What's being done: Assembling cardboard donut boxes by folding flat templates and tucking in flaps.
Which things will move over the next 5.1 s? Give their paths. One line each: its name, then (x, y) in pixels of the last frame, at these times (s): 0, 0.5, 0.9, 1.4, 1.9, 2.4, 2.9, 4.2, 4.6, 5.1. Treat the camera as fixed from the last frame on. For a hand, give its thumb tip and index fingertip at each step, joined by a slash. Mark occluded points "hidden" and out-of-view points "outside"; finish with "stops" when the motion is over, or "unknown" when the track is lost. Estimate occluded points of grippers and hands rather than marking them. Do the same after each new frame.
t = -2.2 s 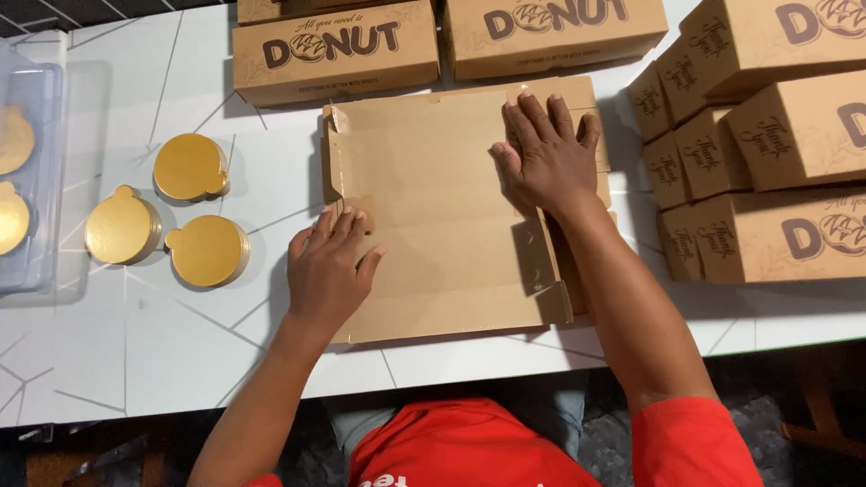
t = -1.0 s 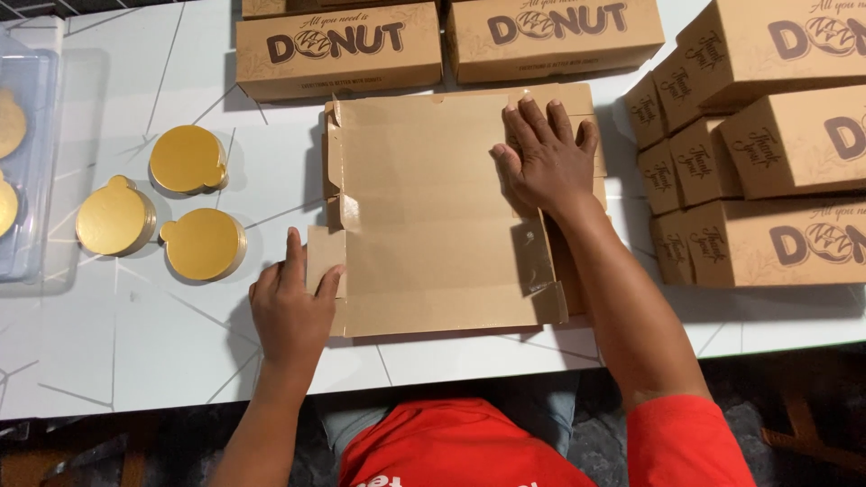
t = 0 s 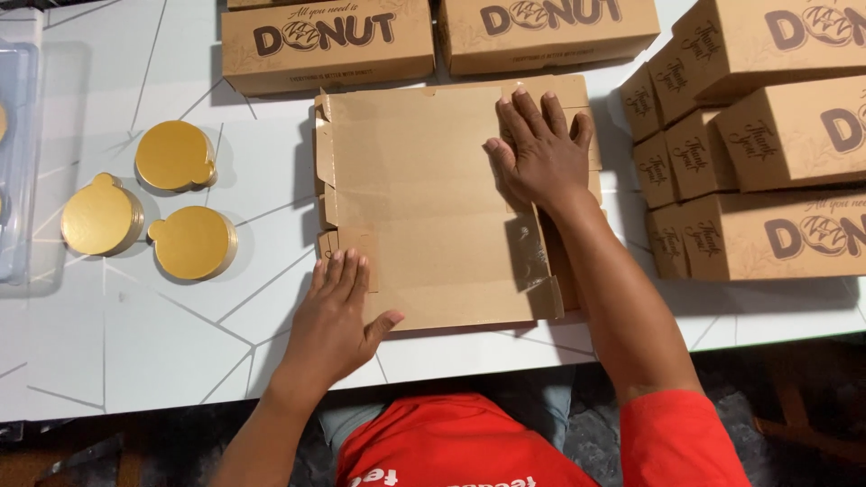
brown cardboard donut box template: (433, 207) (435, 208) (435, 208) (434, 209) (435, 208) (432, 206) (431, 198) (436, 200) (429, 198) (431, 189)
left hand: (398, 315)/(362, 256) (340, 327)/(296, 303) (402, 340)/(367, 287) (397, 340)/(355, 274) (350, 341)/(352, 284) (337, 322)/(281, 259) (323, 308)/(300, 256) (338, 314)/(274, 261) (338, 302)/(261, 259) (344, 293)/(293, 236)
right hand: (493, 141)/(502, 100) (494, 139)/(502, 100) (494, 139)/(502, 100) (494, 140)/(503, 102) (511, 209)/(509, 199) (573, 324)/(552, 250) (602, 278)/(564, 246) (584, 274)/(575, 231) (564, 314)/(563, 238) (546, 301)/(560, 215)

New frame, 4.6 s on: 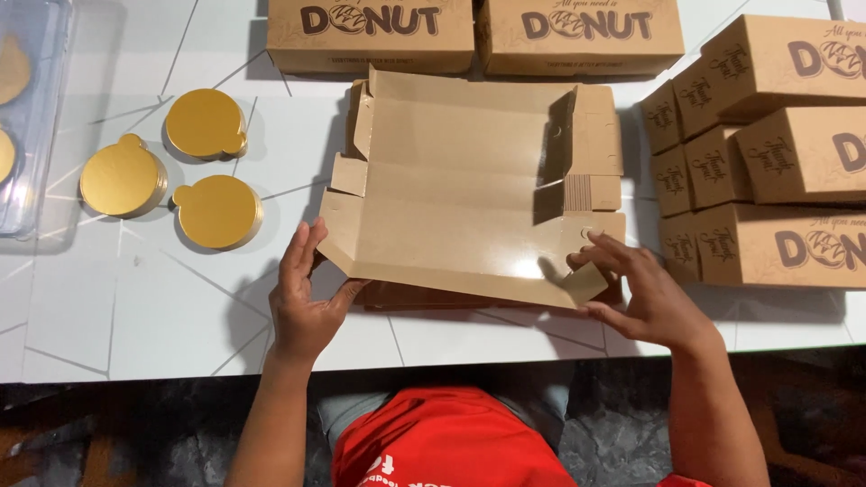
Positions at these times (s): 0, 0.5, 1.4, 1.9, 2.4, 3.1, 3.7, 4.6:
brown cardboard donut box template: (465, 187) (467, 178) (470, 164) (475, 159) stops
left hand: (366, 281)/(301, 230) (372, 274)/(330, 212) (378, 234)/(360, 233) (364, 226)/(341, 198) (349, 226)/(340, 204) (351, 224)/(333, 210) (359, 225)/(347, 211) (373, 226)/(348, 189)
right hand: (582, 310)/(588, 236) (566, 296)/(586, 214) (473, 262)/(465, 241) (390, 252)/(390, 245) (388, 247)/(380, 234) (390, 248)/(384, 234) (390, 246)/(386, 226) (403, 258)/(402, 239)

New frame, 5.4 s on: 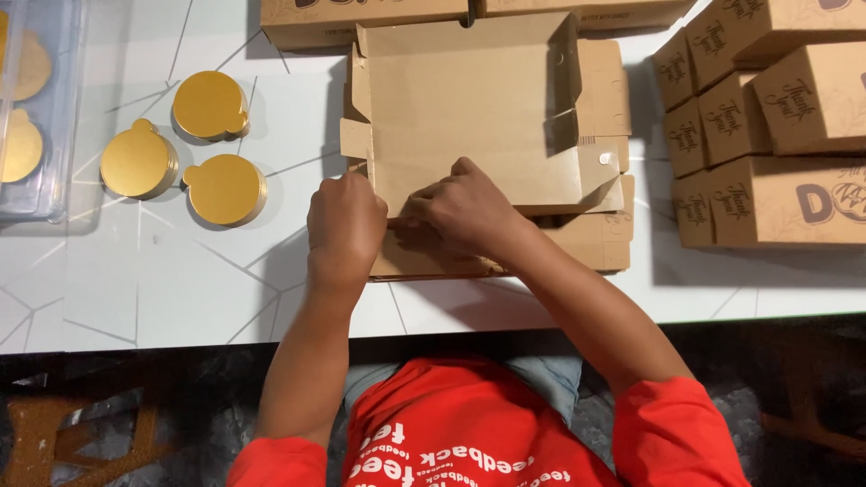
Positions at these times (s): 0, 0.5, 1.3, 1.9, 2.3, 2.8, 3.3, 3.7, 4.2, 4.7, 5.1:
brown cardboard donut box template: (474, 122) (472, 123) (468, 123) (463, 124) (465, 125) (466, 139) (473, 148) stops
left hand: (366, 202)/(358, 211) (362, 200)/(352, 213) (366, 200)/(353, 211) (371, 145)/(347, 129) (357, 114)/(338, 98) (358, 150)/(346, 139) (346, 177)/(358, 157) (363, 163)/(364, 141) (355, 163)/(359, 141) (365, 165)/(364, 137) (363, 165)/(362, 138)
right hand: (406, 230)/(415, 215) (495, 219)/(495, 209) (455, 223)/(478, 219) (409, 231)/(413, 219) (409, 229)/(414, 219) (403, 230)/(410, 213) (389, 185)/(398, 180) (374, 184)/(390, 178) (400, 179)/(399, 178) (394, 185)/(393, 182) (382, 186)/(389, 184)

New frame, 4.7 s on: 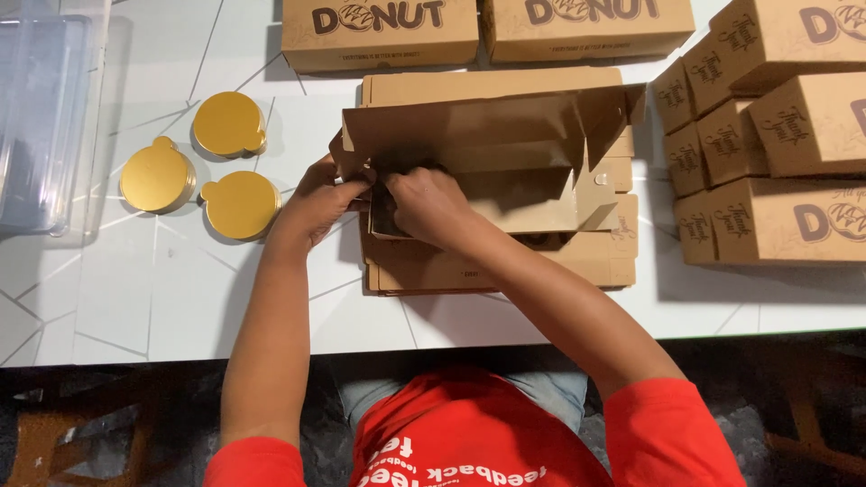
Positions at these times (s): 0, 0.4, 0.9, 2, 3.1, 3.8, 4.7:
brown cardboard donut box template: (480, 164) (479, 167) (479, 179) (482, 171) (475, 176) (476, 176) (469, 187)
left hand: (380, 182)/(378, 155) (377, 182)/(376, 156) (366, 189)/(361, 164) (370, 185)/(362, 167) (352, 189)/(342, 156) (398, 235)/(360, 210) (404, 249)/(379, 228)
right hand: (406, 201)/(405, 198) (395, 202)/(401, 200) (407, 201)/(405, 199) (405, 200)/(422, 210) (438, 219)/(437, 224) (444, 234)/(456, 224) (568, 226)/(576, 196)

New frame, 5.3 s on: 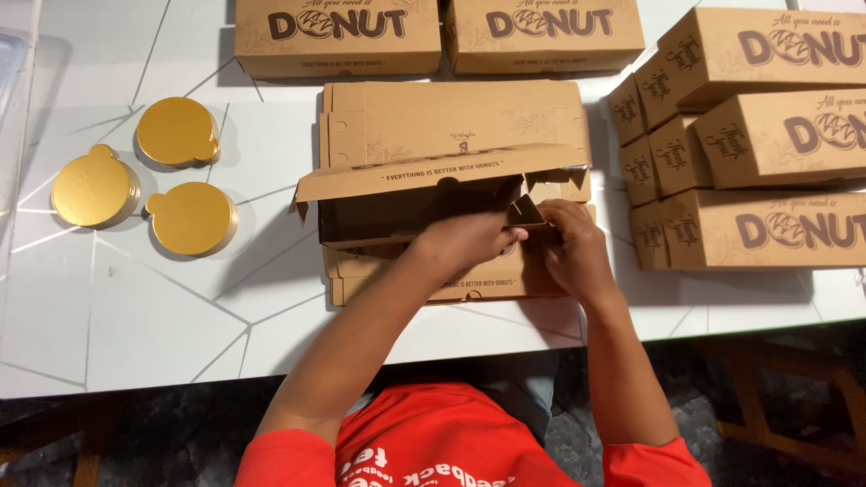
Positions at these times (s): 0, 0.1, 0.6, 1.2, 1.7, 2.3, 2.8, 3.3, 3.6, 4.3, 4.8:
left hand: (522, 241)/(501, 240) (526, 243)/(513, 226) (528, 241)/(523, 224) (524, 233)/(519, 214) (525, 236)/(514, 222) (514, 247)/(516, 252) (537, 205)/(533, 205) (536, 186)/(519, 189) (527, 184)/(514, 187) (516, 187)/(510, 200) (525, 182)/(512, 179)
right hand: (545, 228)/(535, 219) (544, 231)/(535, 220) (565, 208)/(581, 187) (553, 200)/(569, 191) (552, 200)/(558, 201) (541, 203)/(552, 204) (546, 191)/(556, 171) (568, 141)/(552, 146) (561, 175)/(558, 192) (559, 187)/(554, 188) (542, 178)/(536, 182)

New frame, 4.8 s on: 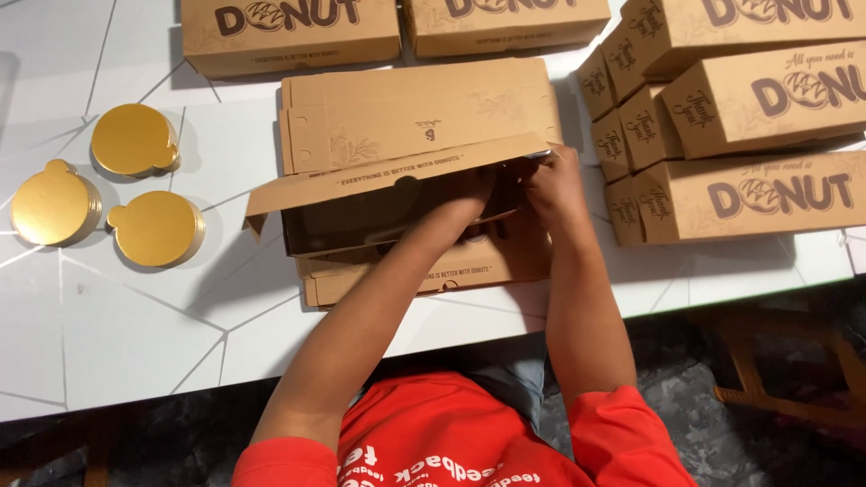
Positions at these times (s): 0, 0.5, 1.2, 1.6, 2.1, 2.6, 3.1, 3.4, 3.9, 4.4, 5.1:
left hand: (500, 165)/(489, 164) (508, 174)/(494, 163) (507, 179)/(496, 152) (502, 179)/(487, 171) (383, 245)/(384, 238) (305, 197)/(294, 180) (299, 206)/(297, 200) (295, 210)/(300, 185) stops
right hand: (518, 160)/(513, 164) (509, 167)/(513, 169) (528, 173)/(521, 171) (522, 179)/(510, 170) (514, 163)/(516, 168) (501, 153)/(508, 166) (514, 164)/(521, 175) (507, 164)/(509, 152) (519, 169)/(527, 175) (508, 156)/(502, 148) (505, 155)/(500, 141)

